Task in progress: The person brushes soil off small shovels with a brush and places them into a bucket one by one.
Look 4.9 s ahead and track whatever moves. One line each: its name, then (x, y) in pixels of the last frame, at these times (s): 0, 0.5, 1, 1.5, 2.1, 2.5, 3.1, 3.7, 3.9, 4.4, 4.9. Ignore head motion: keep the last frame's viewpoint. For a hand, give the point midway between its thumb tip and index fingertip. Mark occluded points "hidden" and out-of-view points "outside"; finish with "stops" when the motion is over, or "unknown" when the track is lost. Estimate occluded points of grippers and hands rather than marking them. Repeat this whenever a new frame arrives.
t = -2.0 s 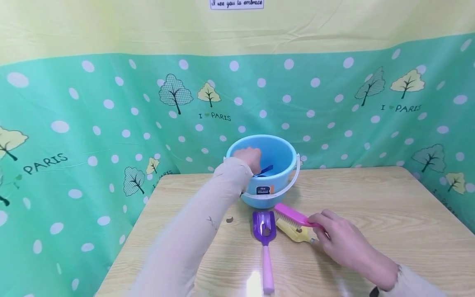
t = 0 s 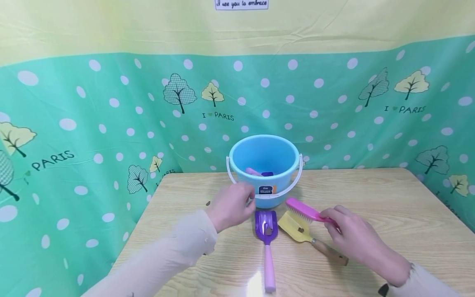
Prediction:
pink brush: (310, 213) (309, 213) (308, 215) (307, 215) (308, 217) (306, 217) (298, 220) (277, 228) (267, 234) (259, 240) (261, 232)
purple shovel with pink handle: (267, 243) (267, 243) (267, 241) (267, 239) (265, 238) (261, 238) (255, 244) (246, 244) (244, 245) (240, 246) (237, 249)
left hand: (250, 204) (261, 237) (272, 251) (275, 258) (266, 258) (259, 257) (248, 257) (241, 255) (238, 256) (234, 258) (231, 261)
right hand: (323, 223) (322, 224) (321, 225) (319, 226) (320, 228) (319, 228) (311, 231) (289, 239) (279, 244) (269, 249) (270, 242)

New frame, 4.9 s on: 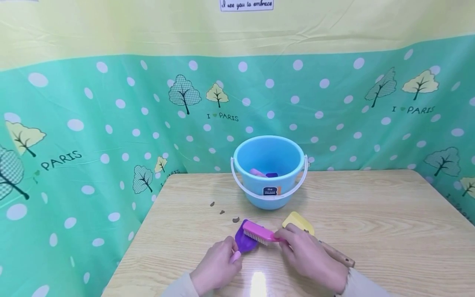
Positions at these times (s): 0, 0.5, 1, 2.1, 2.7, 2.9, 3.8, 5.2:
pink brush: (265, 233) (267, 228) (261, 227) (267, 229) (273, 220) (275, 219) (279, 220) (259, 230)
left hand: (235, 262) (233, 265) (233, 265) (235, 264) (235, 264) (235, 262) (235, 252) (239, 252)
right hand: (274, 243) (275, 235) (272, 238) (276, 240) (282, 232) (285, 231) (289, 233) (270, 243)

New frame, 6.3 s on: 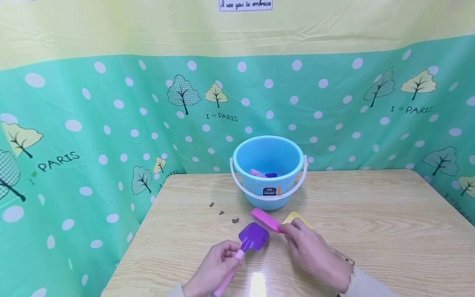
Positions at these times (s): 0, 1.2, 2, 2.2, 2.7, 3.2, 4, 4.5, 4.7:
pink brush: (272, 222) (266, 226) (273, 221) (277, 220) (284, 219) (295, 219) (307, 217) (315, 215) (316, 215)
purple shovel with pink handle: (243, 249) (243, 248) (242, 248) (241, 247) (239, 244) (231, 236) (214, 209) (216, 185) (222, 179)
left hand: (240, 258) (240, 256) (238, 257) (237, 256) (234, 254) (227, 245) (209, 216) (213, 191) (218, 183)
right hand: (280, 234) (277, 240) (283, 235) (286, 232) (295, 230) (306, 230) (321, 229) (328, 227) (331, 227)

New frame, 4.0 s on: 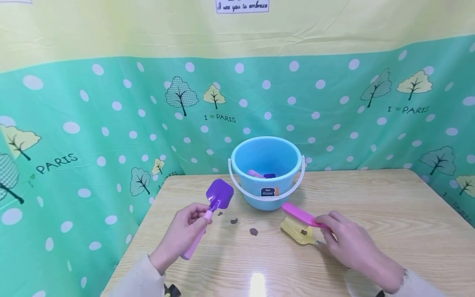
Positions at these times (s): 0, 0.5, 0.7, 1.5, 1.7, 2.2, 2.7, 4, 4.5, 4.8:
pink brush: (305, 217) (313, 215) (314, 215) (317, 215) (318, 216) (318, 216) (319, 217) (323, 216) (325, 214) (326, 214)
purple shovel with pink handle: (212, 210) (214, 186) (220, 179) (250, 163) (255, 162) (265, 171) (272, 174) (264, 174) stops
left hand: (207, 217) (211, 192) (216, 184) (247, 166) (253, 164) (259, 171) (266, 168) (260, 171) (254, 168) (253, 174)
right hand: (318, 228) (326, 227) (328, 227) (331, 228) (331, 228) (331, 228) (332, 230) (336, 229) (338, 226) (340, 226)

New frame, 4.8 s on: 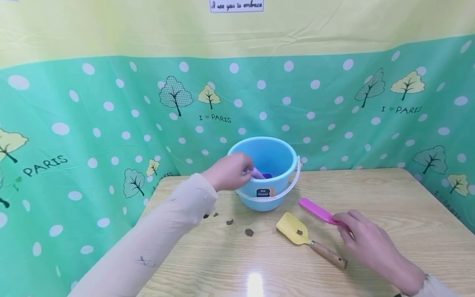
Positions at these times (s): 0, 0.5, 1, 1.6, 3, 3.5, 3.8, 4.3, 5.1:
pink brush: (322, 214) (327, 211) (332, 207) (335, 205) stops
left hand: (249, 175) (249, 192) (267, 222) (292, 243) (323, 259) (319, 267) (316, 269) (308, 265) (293, 254)
right hand: (336, 226) (341, 223) (346, 219) (350, 216) (353, 214) stops

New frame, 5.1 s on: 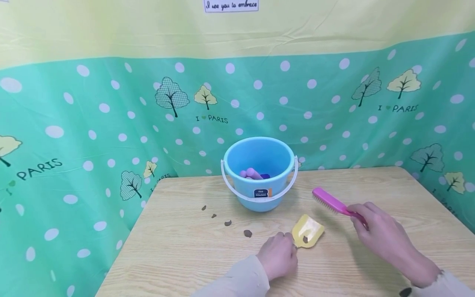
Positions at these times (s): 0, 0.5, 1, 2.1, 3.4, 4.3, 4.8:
pink brush: (334, 204) (333, 205) (329, 207) (301, 222) (277, 234) (286, 223) (271, 240)
yellow shovel with wooden handle: (298, 244) (294, 248) (286, 246) (265, 237) (256, 237) (251, 238) (253, 240)
left hand: (291, 254) (287, 257) (279, 257) (257, 246) (248, 247) (242, 250) (244, 251)

